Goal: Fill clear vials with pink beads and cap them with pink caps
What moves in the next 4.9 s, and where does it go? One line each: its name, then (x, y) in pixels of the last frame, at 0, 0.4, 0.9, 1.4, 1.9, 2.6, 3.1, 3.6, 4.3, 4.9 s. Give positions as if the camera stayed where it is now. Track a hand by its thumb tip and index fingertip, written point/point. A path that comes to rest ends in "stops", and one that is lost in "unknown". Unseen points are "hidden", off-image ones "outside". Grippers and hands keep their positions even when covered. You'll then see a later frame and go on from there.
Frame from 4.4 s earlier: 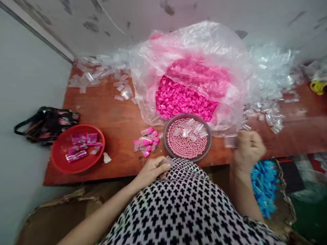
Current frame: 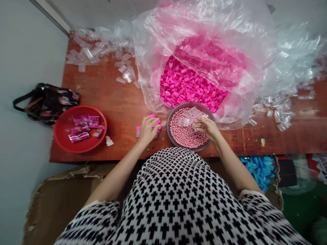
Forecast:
pink plastic cap: hidden hidden hidden hidden hidden (200, 84) (192, 114) (196, 116) (202, 122) (194, 126)
clear vial with pink beads: hidden hidden (188, 118) (186, 121) (187, 121) (188, 120) (186, 118) (189, 121) (189, 126) (189, 126)
left hand: (160, 125)/(161, 120) (184, 123)/(180, 120) (189, 119)/(189, 116) (187, 120)/(186, 119) (179, 129)/(179, 132) (188, 121)/(190, 119) (189, 121)/(191, 116) (188, 125)/(190, 121) (190, 129)/(192, 126) (192, 129)/(194, 125)
right hand: (200, 118)/(198, 119) (193, 123)/(194, 125) (191, 119)/(190, 115) (190, 121)/(190, 121) (205, 98)/(203, 97) (198, 83)/(198, 85) (194, 117)/(189, 110) (197, 120)/(193, 114) (202, 126)/(200, 121) (196, 129)/(192, 123)

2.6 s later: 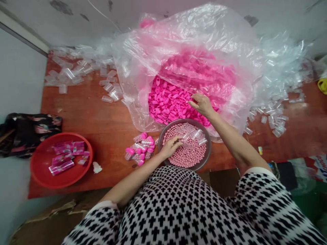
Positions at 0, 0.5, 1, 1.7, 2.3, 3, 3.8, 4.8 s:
pink plastic cap: (191, 101) (184, 140) (188, 142) (196, 145) (187, 152) (187, 150) (164, 151) hidden
clear vial with pink beads: (181, 140) (179, 141) (182, 144) (183, 147) (182, 151) (180, 151) (157, 152) hidden
left hand: (181, 142)/(184, 138) (183, 145)/(184, 138) (182, 149)/(184, 143) (185, 152)/(187, 147) (186, 155)/(188, 148) (183, 154)/(185, 145) (159, 154)/(163, 148) (181, 130)/(183, 129)
right hand: (189, 101)/(190, 101) (187, 144)/(181, 135) (190, 148)/(185, 140) (197, 149)/(194, 142) (190, 156)/(186, 148) (199, 162)/(193, 149) (167, 150)/(163, 151) (185, 147)/(184, 147)

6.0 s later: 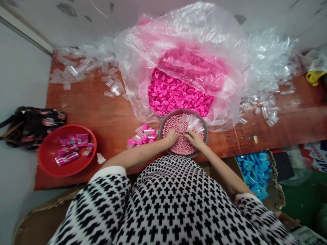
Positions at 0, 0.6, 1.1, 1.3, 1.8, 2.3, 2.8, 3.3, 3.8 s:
pink plastic cap: hidden hidden hidden (191, 95) (181, 124) (183, 134) (180, 128) (183, 133) (159, 133)
clear vial with pink beads: hidden (184, 135) (173, 123) (171, 119) (177, 127) (179, 134) (174, 130) (177, 135) (154, 136)
left hand: (177, 138)/(176, 140) (183, 142)/(184, 140) (176, 125)/(178, 120) (173, 121)/(178, 118) (180, 129)/(182, 127) (181, 136)/(184, 133) (178, 132)/(180, 125) (180, 137)/(183, 132) (156, 136)/(158, 133)
right hand: (185, 135)/(182, 133) (192, 121)/(189, 121) (191, 89)/(190, 92) (190, 93)/(191, 92) (181, 127)/(182, 124) (183, 137)/(184, 138) (193, 135)/(189, 127) (183, 132)/(180, 134) (167, 127)/(162, 133)

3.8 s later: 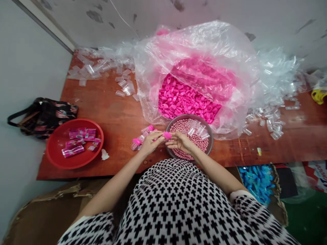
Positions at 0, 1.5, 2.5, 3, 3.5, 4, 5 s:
pink plastic cap: hidden hidden hidden hidden (204, 106) (203, 112) (194, 127)
clear vial with pink beads: hidden (141, 97) (184, 132) (186, 133) (188, 133) (184, 128) (187, 131)
left hand: (163, 137)/(166, 135) (145, 98)/(145, 97) (186, 134)/(184, 130) (178, 132)/(179, 133) (190, 135)/(191, 133) (187, 130)/(188, 126) (188, 135)/(189, 130)
right hand: (175, 130)/(169, 136) (182, 136)/(181, 138) (187, 136)/(187, 131) (197, 135)/(195, 133) (203, 106)/(204, 104) (202, 114)/(203, 111) (195, 134)/(193, 128)

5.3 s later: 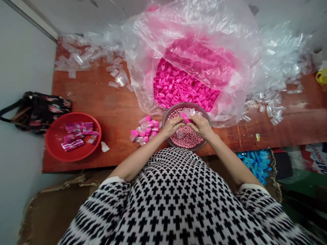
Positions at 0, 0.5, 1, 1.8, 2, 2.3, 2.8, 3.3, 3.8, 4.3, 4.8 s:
pink plastic cap: (185, 118) (186, 121) (184, 122) (174, 117) (152, 121) hidden hidden hidden hidden hidden hidden
clear vial with pink beads: (181, 121) (182, 124) (179, 124) (169, 121) hidden hidden hidden hidden hidden hidden hidden
left hand: (185, 124)/(187, 123) (186, 127)/(186, 128) (183, 126)/(183, 125) (173, 121)/(174, 120) (152, 122)/(152, 120) (154, 116)/(154, 112) (161, 98)/(162, 94) (162, 99)/(162, 99) (169, 108)/(171, 104) (175, 123)/(177, 124) (186, 125)/(188, 125)
right hand: (187, 123)/(186, 120) (188, 127)/(187, 126) (185, 127)/(180, 116) (173, 130)/(175, 112) (178, 114)/(179, 104) (188, 92)/(189, 89) (180, 99)/(179, 98) (181, 106)/(180, 106) (182, 117)/(182, 115) (183, 125)/(183, 121) (198, 118)/(196, 117)

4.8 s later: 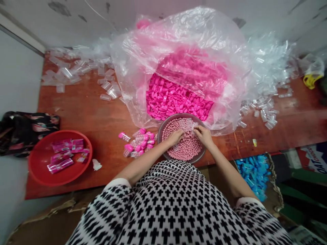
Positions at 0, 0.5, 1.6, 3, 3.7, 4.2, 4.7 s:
pink plastic cap: hidden (195, 91) (205, 136) (186, 137) (186, 137) (186, 136) (183, 135)
clear vial with pink beads: (183, 133) (175, 131) (192, 132) (182, 138) (181, 138) (181, 136) (178, 137)
left hand: (183, 136)/(184, 136) (178, 132)/(179, 129) (189, 138)/(190, 139) (185, 141)/(187, 136) (184, 140)/(187, 136) stops
right hand: (195, 129)/(193, 128) (196, 94)/(193, 93) (204, 133)/(206, 130) (186, 141)/(184, 134) (188, 140)/(184, 135) (188, 140)/(185, 136) (184, 139)/(183, 136)

